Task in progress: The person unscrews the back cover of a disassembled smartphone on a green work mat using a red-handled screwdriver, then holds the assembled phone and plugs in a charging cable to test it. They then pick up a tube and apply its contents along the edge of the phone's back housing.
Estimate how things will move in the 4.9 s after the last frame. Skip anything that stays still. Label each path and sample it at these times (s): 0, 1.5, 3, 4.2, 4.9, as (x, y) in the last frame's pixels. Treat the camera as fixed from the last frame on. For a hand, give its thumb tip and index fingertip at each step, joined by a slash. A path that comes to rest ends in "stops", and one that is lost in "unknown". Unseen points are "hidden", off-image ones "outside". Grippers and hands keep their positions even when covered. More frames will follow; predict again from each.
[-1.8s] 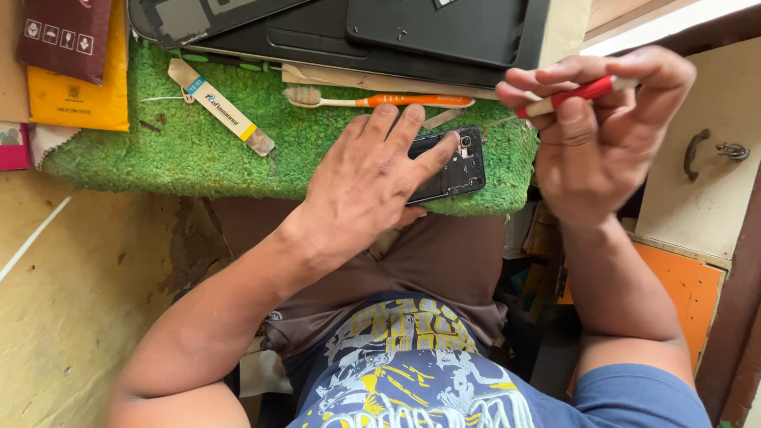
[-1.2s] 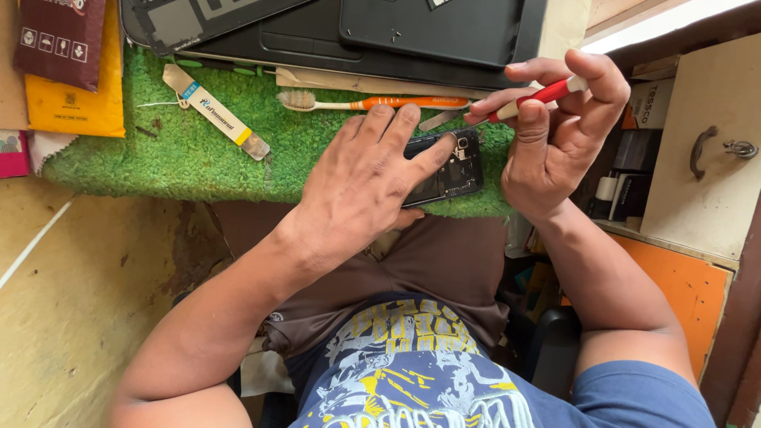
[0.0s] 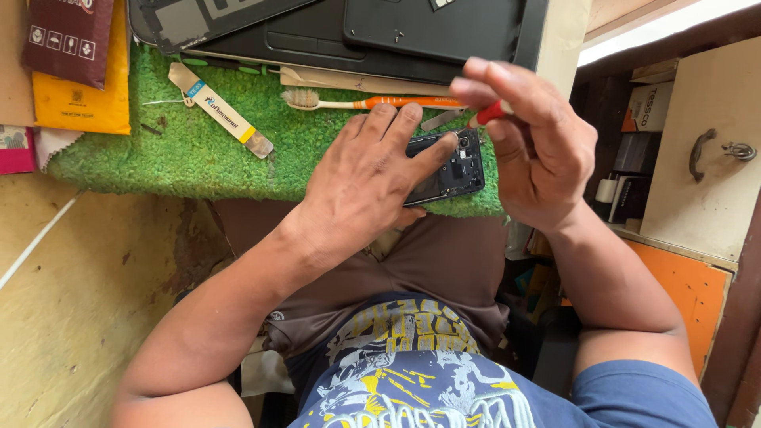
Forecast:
red and white screwdriver: (492, 113) (487, 108) (431, 19) (534, 158) (535, 162)
left hand: (415, 212)/(452, 135) (425, 207)/(421, 121) (428, 210)/(430, 123) (408, 207)/(429, 144) (409, 214)/(422, 145)
right hand: (476, 119)/(495, 83) (468, 133)/(476, 104) (431, 32)/(425, 20) (508, 160)/(516, 154) (509, 161)/(518, 157)

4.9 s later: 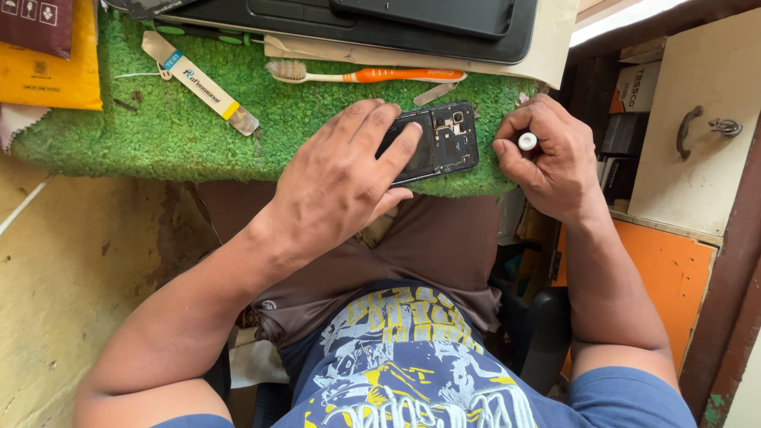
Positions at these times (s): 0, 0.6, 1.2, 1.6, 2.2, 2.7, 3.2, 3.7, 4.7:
red and white screwdriver: (527, 143) (488, 136) (516, 116) (540, 110) (523, 107) (507, 111) (492, 105) (480, 103) (483, 100)
left hand: (401, 197)/(413, 125) (406, 196)/(433, 120) (411, 194)/(443, 123) (406, 188)/(445, 127) (401, 174)/(445, 126) (403, 185)/(447, 124) (408, 199)/(404, 112) stops
right hand: (500, 142)/(509, 137) (467, 126)/(474, 117) (493, 112)/(500, 95) (550, 107)/(588, 79) (525, 114)/(556, 78) (479, 111)/(511, 69) (477, 102)/(487, 61) (468, 111)/(478, 76) (471, 115)/(479, 86)

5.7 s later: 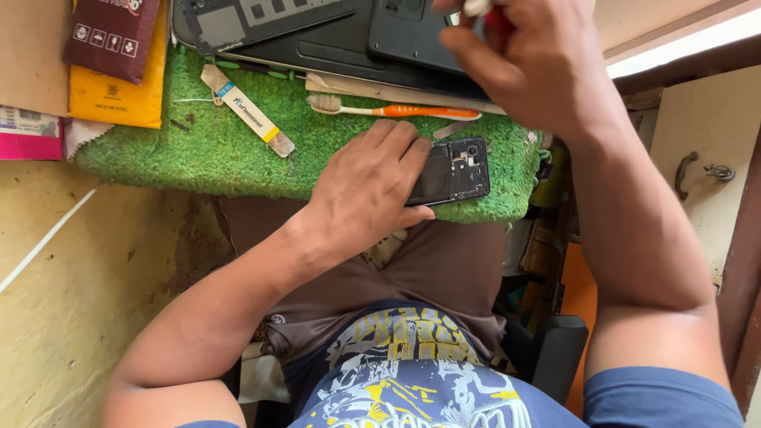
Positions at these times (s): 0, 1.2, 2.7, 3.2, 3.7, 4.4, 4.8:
red and white screwdriver: (490, 14) (461, 35) (599, 158) (589, 165) (549, 159) (531, 162) (531, 163)
left hand: (423, 221)/(424, 145) (425, 223)/(432, 147) (427, 211)/(459, 169) (422, 215)/(449, 169) stops
right hand: (463, 34)/(466, 13) (450, 77)/(459, 59) (571, 152)/(554, 136) (623, 167)/(585, 127) (552, 159)/(568, 128) (530, 159)/(536, 144) (531, 160)/(535, 145)

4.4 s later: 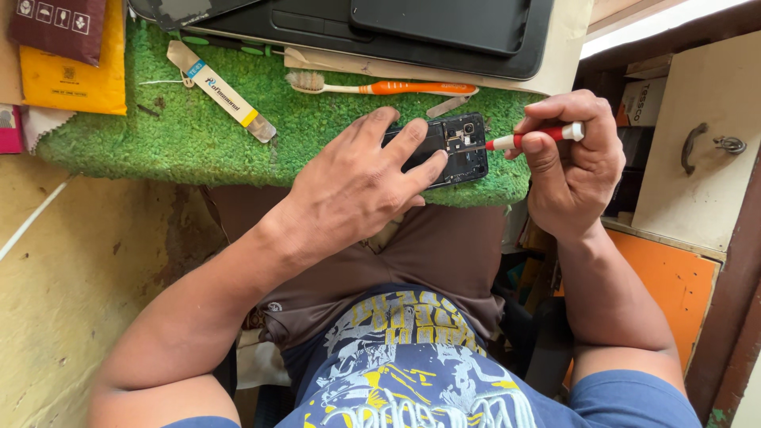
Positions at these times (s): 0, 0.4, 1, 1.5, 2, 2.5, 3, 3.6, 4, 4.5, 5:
red and white screwdriver: (531, 139) (531, 140) (528, 140) (486, 153) (486, 147) (478, 135) (477, 139) (476, 143) (527, 98) outside outside
black phone case: (438, 18) (438, 18) (438, 18) (438, 18) (438, 18) (438, 18) (438, 18) (438, 18) (438, 18) (375, 8) (376, 16)
left hand: (413, 195)/(440, 151) (415, 198)/(443, 153) (414, 192)/(443, 150) (415, 193)/(441, 150) (417, 191)/(441, 145) (414, 192)/(442, 147) (416, 192)/(443, 146) (415, 192)/(441, 146) (420, 185)/(453, 142) (423, 187)/(455, 147) (425, 185)/(456, 147)
right hand: (530, 136)/(537, 119) (531, 137)/(536, 120) (518, 136)/(532, 119) (461, 153)/(489, 114) (462, 144)/(479, 103) (466, 144)/(473, 108) (461, 145)/(461, 121) (474, 147)/(467, 126) (503, 102)/(511, 51) (375, 8)/outside outside

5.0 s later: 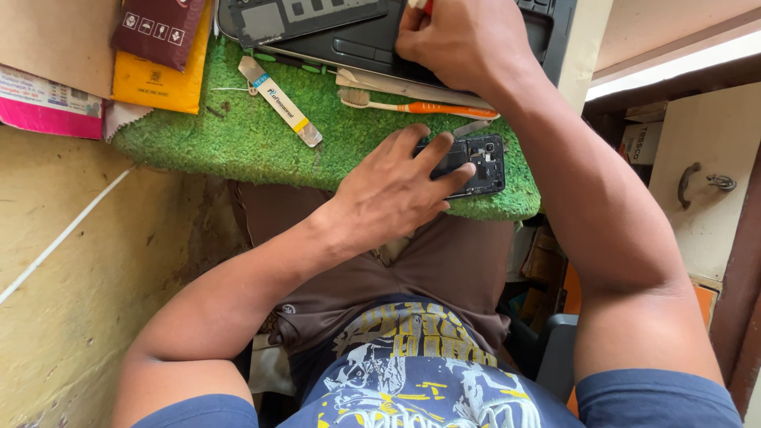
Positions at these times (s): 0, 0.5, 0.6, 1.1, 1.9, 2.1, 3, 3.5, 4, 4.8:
red and white screwdriver: (422, 5) (471, 6) (491, 13) (528, 33) (479, 33) (470, 30) (471, 25) (463, 14) (462, 14) (556, 146)
black phone case: (407, 50) (440, 33) (452, 36) (465, 35) (482, 50) (479, 49) (478, 50) (485, 56) (486, 55) (495, 54)
right hand: (409, 32)/(418, 20) (461, 38)/(479, 32) (483, 43)/(496, 35) (521, 62)/(526, 49) (447, 64)/(455, 49) (441, 67)/(450, 52) (450, 62)/(449, 51) (446, 66)/(455, 62) (452, 65)/(457, 61) (516, 153)/(512, 143)

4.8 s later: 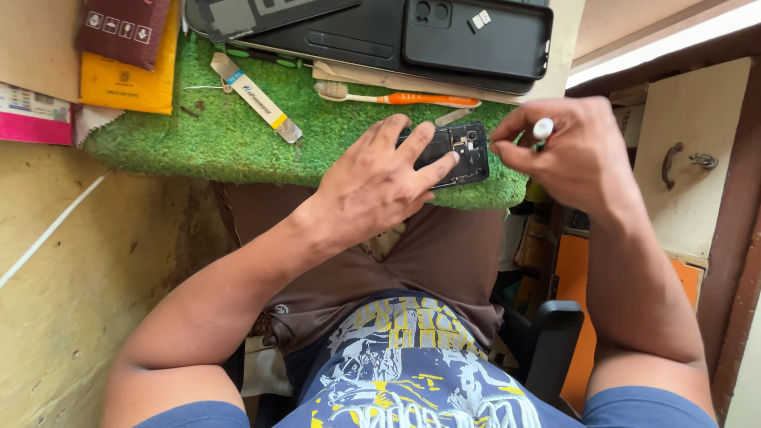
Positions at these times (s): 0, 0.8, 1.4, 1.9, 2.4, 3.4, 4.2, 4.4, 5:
red and white screwdriver: (541, 132) (529, 166) (574, 133) (561, 127) (541, 125) (540, 124) (526, 146) (519, 157) (531, 148)
left hand: (425, 195)/(453, 155) (434, 202)/(473, 156) (433, 200)/(477, 156) (429, 202)/(472, 163) (431, 198)/(474, 164) unknown
right hand: (502, 141)/(497, 132) (489, 166)/(485, 151) (570, 139)/(575, 84) (580, 122)/(608, 93) (553, 124)/(575, 96) (550, 122)/(572, 97) (527, 151)/(551, 123) (524, 157)/(537, 126) (537, 149)/(557, 115)

